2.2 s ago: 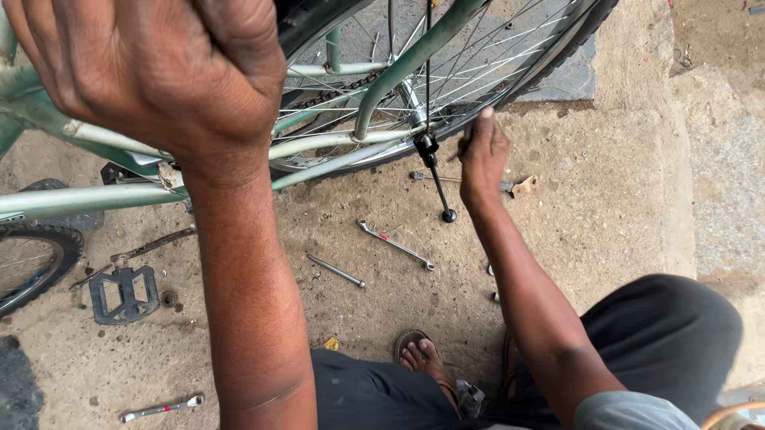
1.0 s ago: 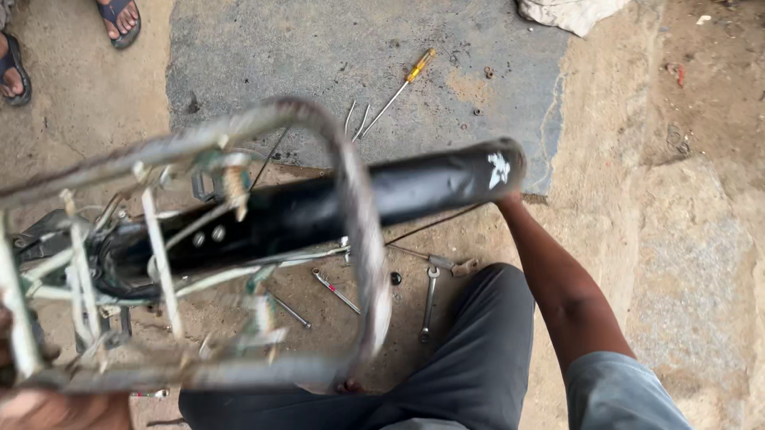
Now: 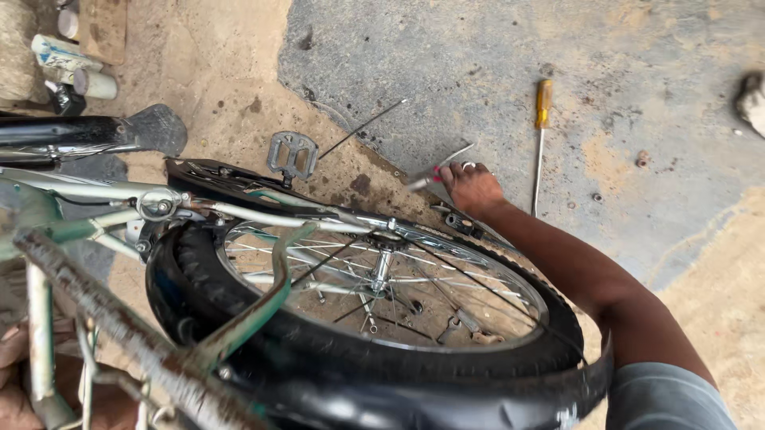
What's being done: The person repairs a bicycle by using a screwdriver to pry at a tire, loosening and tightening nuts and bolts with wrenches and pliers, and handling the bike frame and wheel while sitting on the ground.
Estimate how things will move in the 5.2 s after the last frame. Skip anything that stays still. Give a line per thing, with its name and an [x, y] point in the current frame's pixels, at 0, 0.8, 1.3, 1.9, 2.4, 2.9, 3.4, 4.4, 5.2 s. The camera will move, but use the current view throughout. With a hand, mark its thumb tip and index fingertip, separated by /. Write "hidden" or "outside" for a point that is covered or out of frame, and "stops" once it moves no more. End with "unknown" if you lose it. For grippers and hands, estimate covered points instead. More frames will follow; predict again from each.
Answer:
green bicycle: [215, 257] [158, 364] [155, 332] [231, 234] [226, 238] [230, 231] [226, 234] [239, 217] [242, 214]
pliers with pink bands: [435, 176] outside [357, 413] [350, 402] [347, 404] [352, 398] [353, 402] [350, 395] [357, 369]
left hand: [76, 428]/[57, 351] outside/[45, 369] [237, 397]/[220, 377] [365, 344]/[363, 335] [358, 350]/[356, 339] [358, 347]/[357, 337] [353, 353]/[353, 342] [356, 346]/[357, 334] [382, 380]/[386, 375]
right hand: [453, 184]/[443, 164] outside [354, 404]/[370, 377] [349, 393]/[372, 368] [346, 393]/[371, 362] [350, 390]/[377, 364] [351, 388]/[387, 362] [349, 389]/[362, 377] [372, 370]/[376, 362]

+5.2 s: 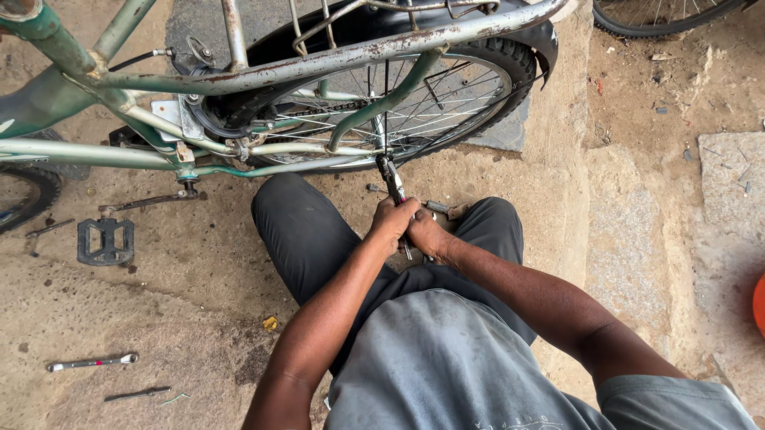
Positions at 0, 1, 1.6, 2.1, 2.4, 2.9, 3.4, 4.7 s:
pliers with pink bands: [396, 193] [404, 217] [411, 211] [417, 213] [424, 209] [434, 207] [411, 236] [422, 228]
left hand: [416, 201]/[416, 205] [408, 156]/[401, 157] [415, 161]/[404, 166] [427, 157]/[415, 172] [427, 154]/[416, 169] [430, 157]/[421, 172] [403, 175]/[405, 173] [385, 165]/[382, 142]
right hand: [401, 219]/[398, 222] [398, 230]/[403, 220] [402, 222]/[411, 220] [415, 235]/[427, 221] [426, 226]/[435, 216] [446, 217]/[449, 210] [400, 219]/[418, 208] [419, 138]/[420, 141]

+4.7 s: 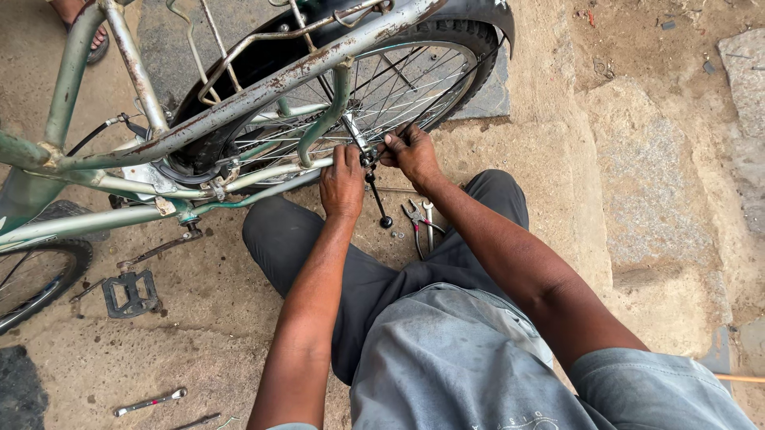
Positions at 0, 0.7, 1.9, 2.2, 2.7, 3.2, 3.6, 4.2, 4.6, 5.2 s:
green bicycle: [209, 143] [219, 131] [224, 141] [222, 151] [223, 154] [228, 148] [230, 143] [230, 142] [234, 142] [234, 135]
small axle nut: [393, 234] [393, 234] [393, 234] [393, 234] [388, 215] [380, 192] [373, 168] [369, 170] [374, 173] [368, 168]
small metal washer: [400, 234] [400, 234] [400, 234] [400, 234] [392, 215] [382, 191] [372, 166] hidden hidden hidden
left hand: [362, 170]/[352, 148] [361, 161]/[350, 145] [220, 207]/[237, 191] [210, 215]/[222, 189] [211, 204]/[223, 181] stops
right hand: [387, 136]/[390, 139] [405, 139]/[406, 137] [423, 111]/[421, 119] [423, 145]/[416, 143] [392, 231]/[394, 228] [402, 233]/[396, 220] [375, 170]/[379, 166] [370, 172]/[374, 169] [370, 177]/[379, 167] [368, 168]/[372, 168]

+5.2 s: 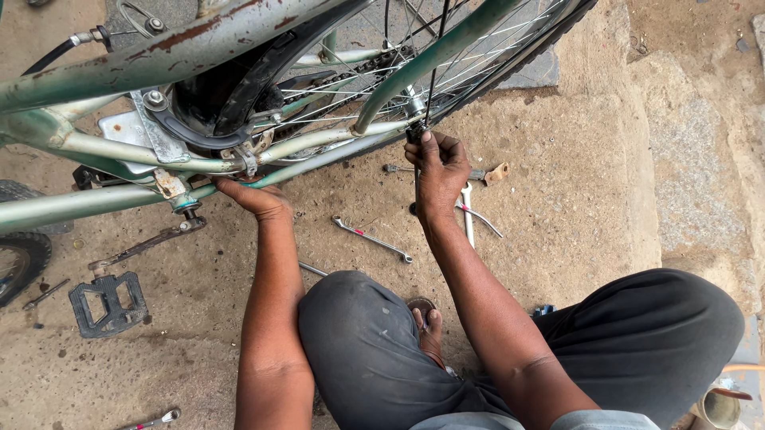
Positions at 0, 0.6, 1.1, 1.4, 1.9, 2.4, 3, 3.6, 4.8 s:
green bicycle: [239, 96] [236, 97] [232, 101] [231, 93] [238, 92] [236, 94] [234, 97] [243, 109] [252, 123]
right hand: [428, 135]/[429, 136] [423, 134]/[429, 136] [426, 136]/[429, 144] [433, 133]/[420, 150] [432, 129]/[420, 147] [439, 126]/[425, 143] [446, 126]/[423, 145] [449, 131]/[429, 145] [448, 135]/[431, 149]

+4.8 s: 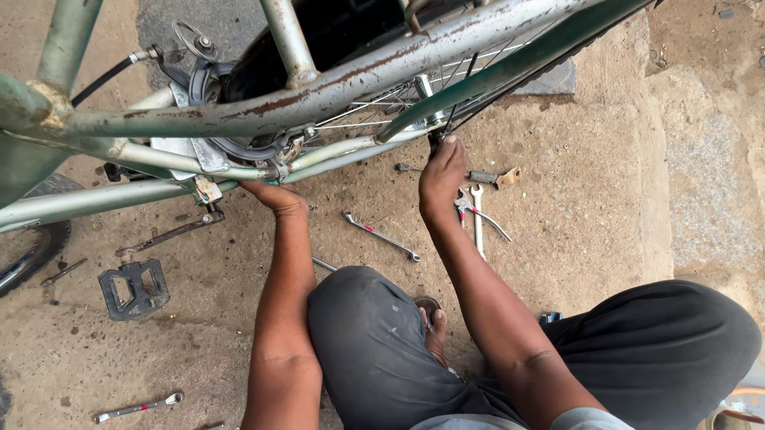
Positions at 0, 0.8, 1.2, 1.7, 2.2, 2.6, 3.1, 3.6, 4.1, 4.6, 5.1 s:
green bicycle: [269, 117] [266, 116] [261, 115] [262, 131] [271, 146] [270, 136] [264, 139] [265, 129] [273, 120] stops
ring spanner with pink band: [381, 236] [381, 236] [381, 236] [381, 236] [385, 231] [430, 188] [410, 175] [411, 176] [394, 184] [393, 181] [395, 176]
right hand: [460, 138]/[442, 150] [447, 154]/[448, 156] [430, 166]/[421, 181] [424, 181]/[437, 177] [382, 239]/[389, 240] [441, 165]/[431, 167] [439, 146]/[426, 149] [434, 148]/[422, 155] [455, 158]/[432, 168] [440, 142]/[418, 152] [447, 141]/[432, 153]

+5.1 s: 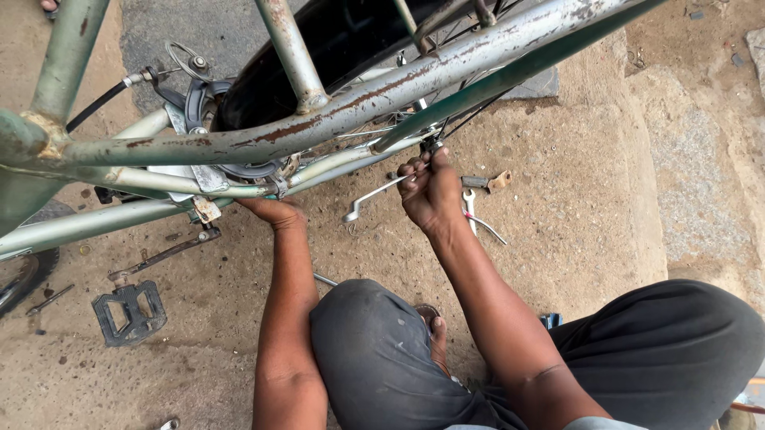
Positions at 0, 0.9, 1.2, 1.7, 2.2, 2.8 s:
ring spanner with pink band: [392, 184] [392, 189] [405, 183] [393, 188] [409, 186] [396, 191]

